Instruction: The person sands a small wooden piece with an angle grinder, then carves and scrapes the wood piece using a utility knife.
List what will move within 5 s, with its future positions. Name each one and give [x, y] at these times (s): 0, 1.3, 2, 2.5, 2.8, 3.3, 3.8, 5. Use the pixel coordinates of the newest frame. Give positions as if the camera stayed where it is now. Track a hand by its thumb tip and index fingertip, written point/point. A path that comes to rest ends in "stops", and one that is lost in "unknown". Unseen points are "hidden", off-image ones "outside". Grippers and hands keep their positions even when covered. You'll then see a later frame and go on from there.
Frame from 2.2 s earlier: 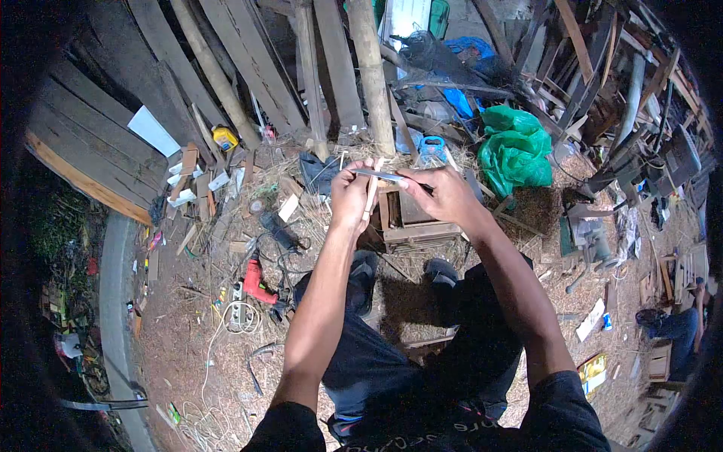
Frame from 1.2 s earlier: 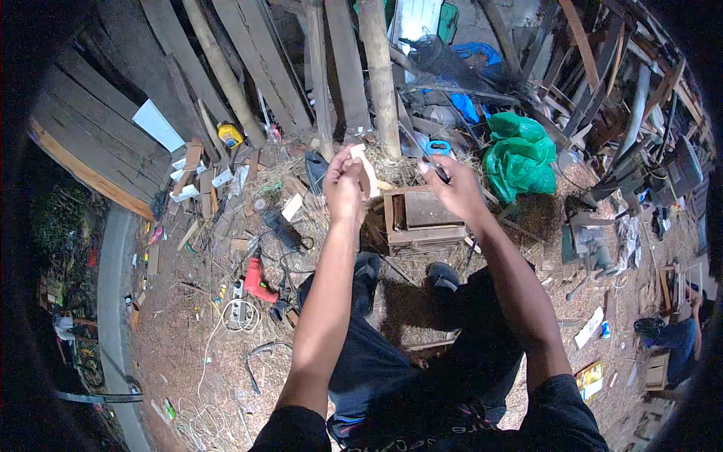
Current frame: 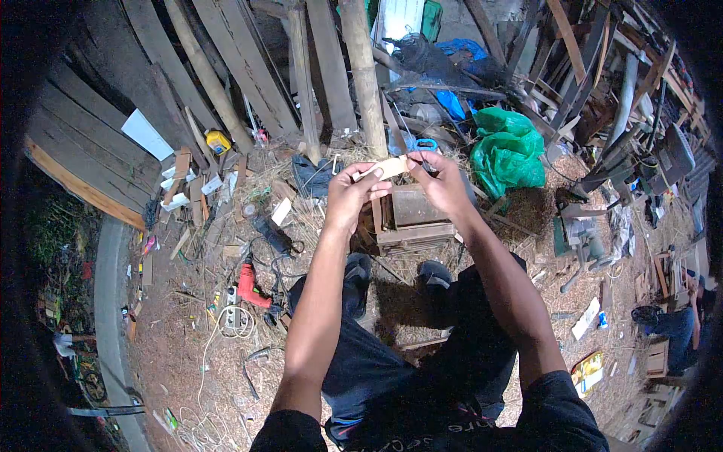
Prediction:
small light wooden piece: [384, 169] [378, 187] [373, 190] [377, 190] [371, 183] [376, 180] [370, 162] [365, 168]
black-handled utility knife: [407, 153] [400, 184] [396, 185] [395, 186] [389, 184] [392, 184] [449, 152] [390, 182]
left hand: [378, 170]/[377, 166] [374, 178]/[386, 188] [373, 181]/[381, 189] [375, 184]/[381, 195] [372, 190]/[374, 198] [374, 188]/[377, 192] [372, 171]/[374, 170] [359, 168]/[367, 160]
right hand: [408, 164]/[407, 158] [408, 189]/[408, 187] [406, 191]/[404, 188] [405, 191]/[405, 190] [399, 189]/[400, 188] [398, 189]/[399, 192] [438, 157]/[444, 168] [396, 189]/[403, 188]

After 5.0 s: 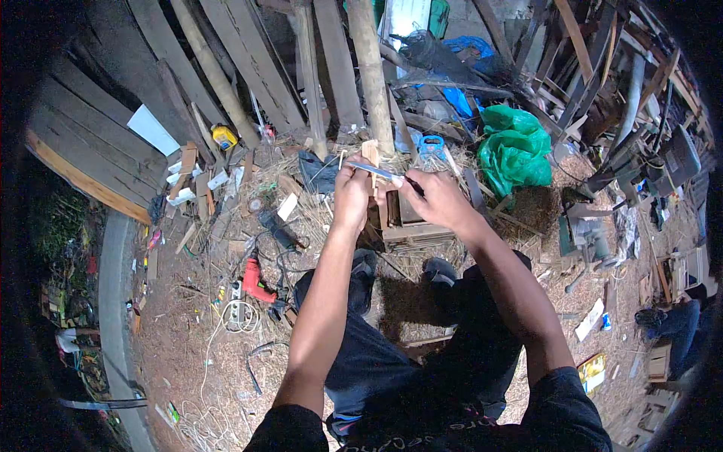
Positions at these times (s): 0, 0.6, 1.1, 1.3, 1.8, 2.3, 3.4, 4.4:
small light wooden piece: [372, 164] [376, 164] [379, 167] [382, 166] [387, 174] [375, 168] [377, 159] [382, 158]
black-handled utility knife: [396, 177] [400, 179] [403, 177] [404, 175] [407, 171] [405, 178] [407, 175] [411, 171]
left hand: [366, 163]/[373, 155] [393, 177]/[376, 137] [395, 175]/[378, 140] [397, 172]/[383, 145] [350, 149]/[390, 144] [368, 167]/[375, 143] [375, 163]/[385, 150] [370, 157]/[390, 166]
right hand: [402, 185]/[409, 184] [409, 187]/[417, 186] [411, 185]/[419, 184] [412, 183]/[421, 182] stops

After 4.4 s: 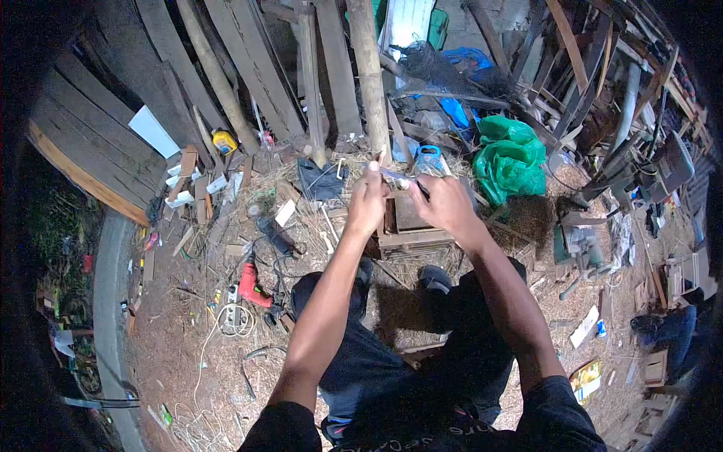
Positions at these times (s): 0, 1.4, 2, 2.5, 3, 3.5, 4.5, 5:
small light wooden piece: [380, 165] [374, 166] [373, 166] [372, 168] [372, 174] [380, 169] [364, 181] [375, 178]
black-handled utility knife: [408, 179] [407, 182] [407, 183] [407, 180] [411, 176] [408, 186] [421, 167] [399, 187]
left hand: [369, 164]/[387, 174] [373, 169]/[371, 161] [384, 179]/[377, 169] [386, 178]/[383, 176] [388, 177]/[386, 180] [401, 180]/[383, 146] [348, 159]/[373, 152] [366, 171]/[374, 149]
right hand: [411, 186]/[422, 191] [410, 187]/[421, 191] [408, 189]/[420, 189] [409, 188]/[423, 188] [412, 183]/[424, 183] [412, 192]/[422, 194] [423, 174]/[435, 186] [402, 193]/[410, 197]

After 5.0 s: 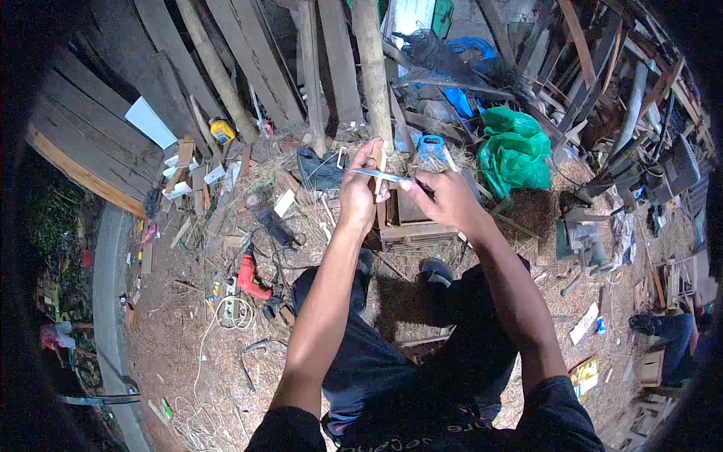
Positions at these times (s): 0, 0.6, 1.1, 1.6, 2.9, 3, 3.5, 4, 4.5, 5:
left hand: [370, 163]/[378, 140] [370, 165]/[381, 146] [362, 167]/[369, 145] [369, 167]/[376, 150] [374, 166]/[383, 153] [374, 169]/[382, 153] [374, 173]/[382, 158] [372, 169]/[381, 156] [370, 173]/[378, 161] [373, 172]/[374, 168]

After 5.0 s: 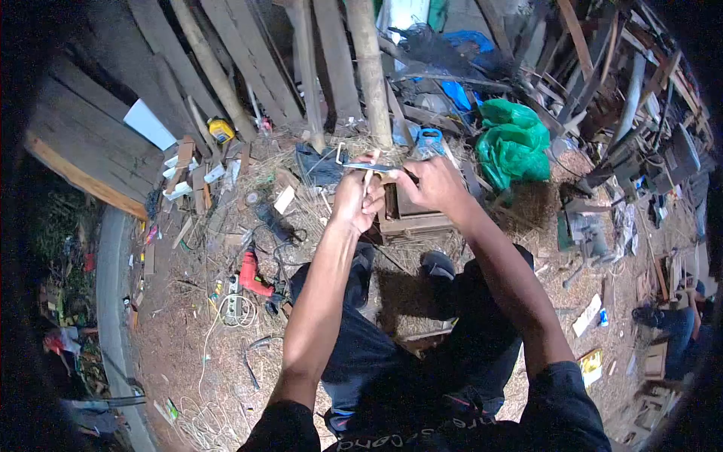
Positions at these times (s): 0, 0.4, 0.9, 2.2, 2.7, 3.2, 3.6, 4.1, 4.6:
small light wooden piece: [369, 174] [369, 172] [367, 168] [380, 160] [382, 168] [375, 164] [372, 160] [377, 164] [366, 156]
black-handled utility knife: [394, 169] [394, 168] [407, 159] [396, 169] [399, 168] [389, 175] [389, 171] [393, 164] [384, 168]
left hand: [369, 164]/[371, 160] [368, 163]/[369, 159] [364, 169]/[369, 147] [371, 152]/[381, 147] [374, 160]/[377, 156] [364, 156]/[373, 151] [357, 148]/[371, 141] [366, 157]/[374, 151] [357, 153]/[366, 137]

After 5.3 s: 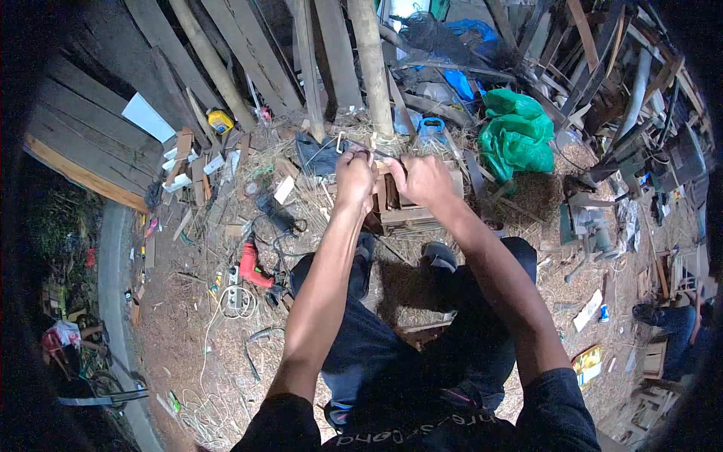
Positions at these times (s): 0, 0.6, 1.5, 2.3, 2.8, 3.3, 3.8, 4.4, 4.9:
small light wooden piece: [372, 154] [385, 146] [396, 154] [356, 146] [362, 137] [362, 140] [361, 141] [367, 137] [376, 148]
black-handled utility knife: [390, 157] [409, 142] [434, 132] [415, 146] [407, 154] [407, 154] [404, 154] [403, 156] [411, 161]
left hand: [362, 148]/[372, 146] [373, 138]/[382, 134] [389, 136]/[399, 137] [349, 136]/[361, 136] [377, 149]/[367, 126] [375, 145]/[365, 124] [371, 144]/[365, 131] [379, 144]/[367, 116] [393, 156]/[388, 123]
right hand: [388, 163]/[405, 170] [398, 156]/[404, 139] [417, 140]/[416, 147] [421, 154]/[420, 150] [413, 162]/[413, 153] [412, 164]/[414, 152] [411, 163]/[413, 151] [409, 164]/[408, 152] [416, 169]/[413, 160]

